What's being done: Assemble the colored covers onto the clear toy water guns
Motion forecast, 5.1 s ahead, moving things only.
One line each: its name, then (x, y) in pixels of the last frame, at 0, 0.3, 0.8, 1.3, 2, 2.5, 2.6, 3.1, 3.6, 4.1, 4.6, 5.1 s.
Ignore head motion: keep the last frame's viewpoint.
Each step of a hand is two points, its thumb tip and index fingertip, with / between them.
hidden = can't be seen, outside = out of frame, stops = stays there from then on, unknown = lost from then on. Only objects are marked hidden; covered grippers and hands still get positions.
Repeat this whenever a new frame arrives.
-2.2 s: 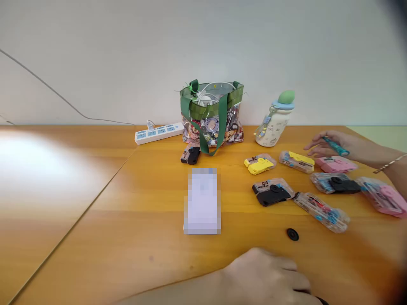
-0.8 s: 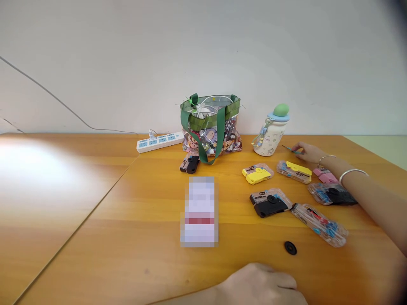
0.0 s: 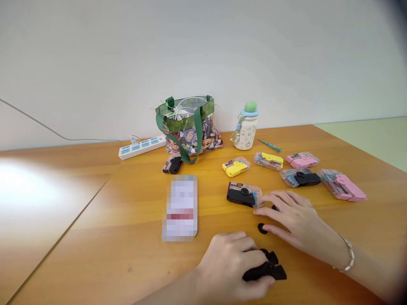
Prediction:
small black round cap: (262, 228) (267, 223) (252, 233) (254, 235) (254, 236) (253, 233) (254, 231) (253, 232) (248, 230) hidden hidden hidden
black water gun cover: (265, 268) (262, 258) (252, 248) (247, 244) (249, 243) (249, 237) (249, 237) (250, 234) (246, 234) (265, 275) (268, 286) (265, 284)
left hand: (271, 278)/(260, 271) (266, 265)/(256, 263) (258, 253)/(255, 252) (261, 251)/(253, 251) (259, 244)/(255, 247) (253, 239)/(254, 237) (252, 238)/(254, 237) (251, 236)/(254, 235) (245, 232)/(251, 239) (268, 275)/(266, 274) (279, 298)/(272, 287) (275, 290)/(272, 284)
right hand: (265, 223)/(256, 216) (264, 222)/(264, 226) (261, 242)/(251, 242) (264, 246)/(251, 242) (265, 241)/(255, 246) (262, 236)/(257, 234) (260, 235)/(255, 230) (259, 234)/(259, 236) (250, 238)/(253, 236) (208, 215)/(199, 212) (201, 227)/(192, 222) (207, 218)/(197, 215)

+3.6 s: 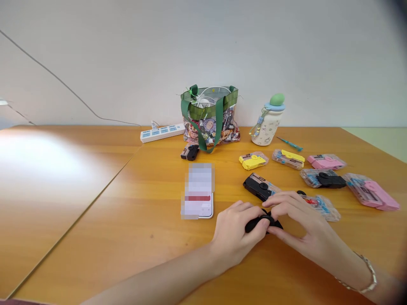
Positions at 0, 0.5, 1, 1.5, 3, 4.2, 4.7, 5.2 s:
black water gun cover: (263, 221) (282, 260) (284, 269) (283, 266) (266, 224) (265, 226) (265, 226) (269, 223)
left hand: (263, 219)/(267, 226) (286, 259)/(282, 259) (297, 280)/(287, 271) (295, 270)/(288, 268) (267, 222)/(269, 226) (268, 221)/(266, 231) (268, 221)/(268, 230) (268, 223)/(268, 228)
right hand: (269, 224)/(273, 223) (228, 198)/(218, 195) (219, 209)/(209, 204) (225, 201)/(215, 198) (274, 219)/(273, 219) stops

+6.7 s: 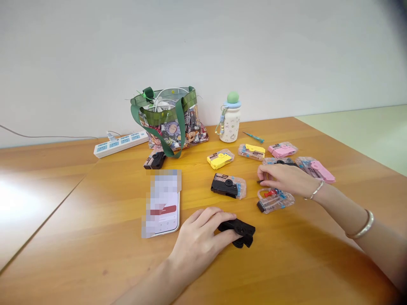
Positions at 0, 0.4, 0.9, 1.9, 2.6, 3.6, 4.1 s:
small black round cap: (260, 180) (245, 224) (239, 227) (231, 223) (236, 220) hidden hidden
black water gun cover: (237, 230) (235, 229) (236, 233) (229, 225) (234, 226) (245, 190) (280, 148)
clear toy water gun: (275, 200) (275, 200) (275, 200) (275, 200) (275, 200) (275, 200) (286, 199)
left hand: (230, 229)/(238, 234) (230, 227)/(238, 232) (233, 231)/(238, 234) (229, 226)/(234, 228) (231, 230)/(240, 230) (223, 218)/(235, 207) (281, 219)/(287, 200)
right hand: (264, 179)/(265, 180) (245, 218)/(246, 220) (235, 223)/(235, 226) (236, 228)/(232, 226) (240, 216)/(235, 220) (256, 182)/(252, 183) (288, 148)/(286, 144)

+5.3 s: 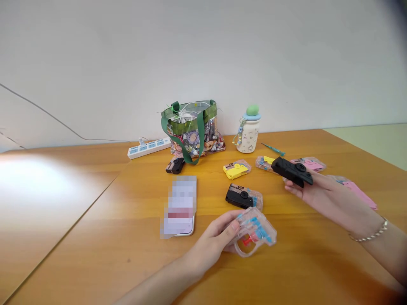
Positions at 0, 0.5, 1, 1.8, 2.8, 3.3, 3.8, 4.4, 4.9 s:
black water gun cover: (292, 172) (288, 176) (283, 182) (270, 193) (254, 226) (255, 232) (255, 233) (261, 229) (258, 233)
clear toy water gun: (253, 230) (243, 223) (240, 221) (236, 220) (233, 227) (234, 229) (235, 231) (239, 225) (241, 224)
left hand: (243, 222)/(252, 216) (248, 229)/(248, 221) (245, 227)/(243, 219) (242, 219)/(241, 211) (242, 226)/(241, 217) (240, 226)/(238, 224) (241, 228)/(238, 232) (241, 228)/(246, 222) (246, 244)/(245, 223)
right hand: (299, 169)/(289, 166) (297, 171)/(288, 167) (285, 180)/(277, 172) (276, 192)/(277, 191) (254, 229)/(239, 217) (253, 234)/(238, 217) (251, 234)/(235, 222) (254, 228)/(241, 218) (255, 235)/(239, 216)

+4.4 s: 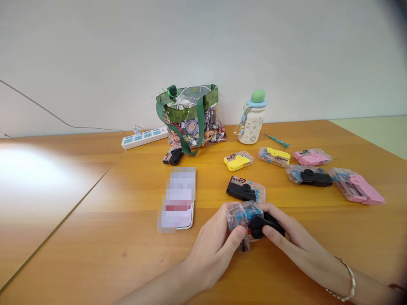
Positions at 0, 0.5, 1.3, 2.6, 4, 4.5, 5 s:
black water gun cover: (266, 225) (263, 229) (320, 201) (313, 194) stops
clear toy water gun: (244, 222) (245, 221) (304, 193) (308, 200) stops
clear water gun with black cover: (246, 190) (246, 190) (246, 190) (251, 227) (250, 221) (249, 236) (249, 242)
left hand: (244, 224)/(249, 217) (249, 239)/(247, 217) (248, 251)/(265, 256) (240, 221)/(242, 208) (258, 240)/(238, 196) (256, 235)/(241, 211) (258, 248)/(254, 221)
right hand: (258, 224)/(243, 213) (259, 232)/(241, 211) (308, 180)/(298, 180) (262, 231)/(243, 212) (271, 194)/(264, 189) (262, 221)/(247, 211) (270, 228)/(252, 221)

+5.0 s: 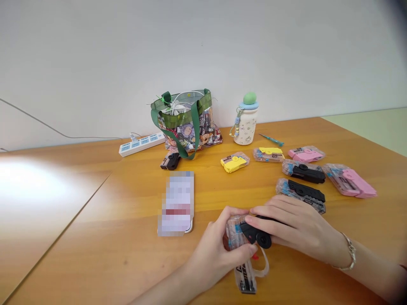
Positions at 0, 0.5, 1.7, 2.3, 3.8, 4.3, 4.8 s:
clear water gun with black cover: (247, 242) (255, 242) outside (272, 258) (249, 236) (244, 239) (247, 237)
left hand: (256, 247)/(251, 220) (251, 251)/(246, 217) (249, 287)/(262, 289) (248, 262)/(262, 237) (250, 242)/(246, 215) (251, 237)/(245, 220) (251, 242)/(243, 218)
right hand: (266, 227)/(249, 221) (255, 246)/(243, 224) outside/(253, 299) (265, 278)/(248, 254) (259, 232)/(247, 203) (262, 225)/(249, 213) (255, 231)/(246, 213)

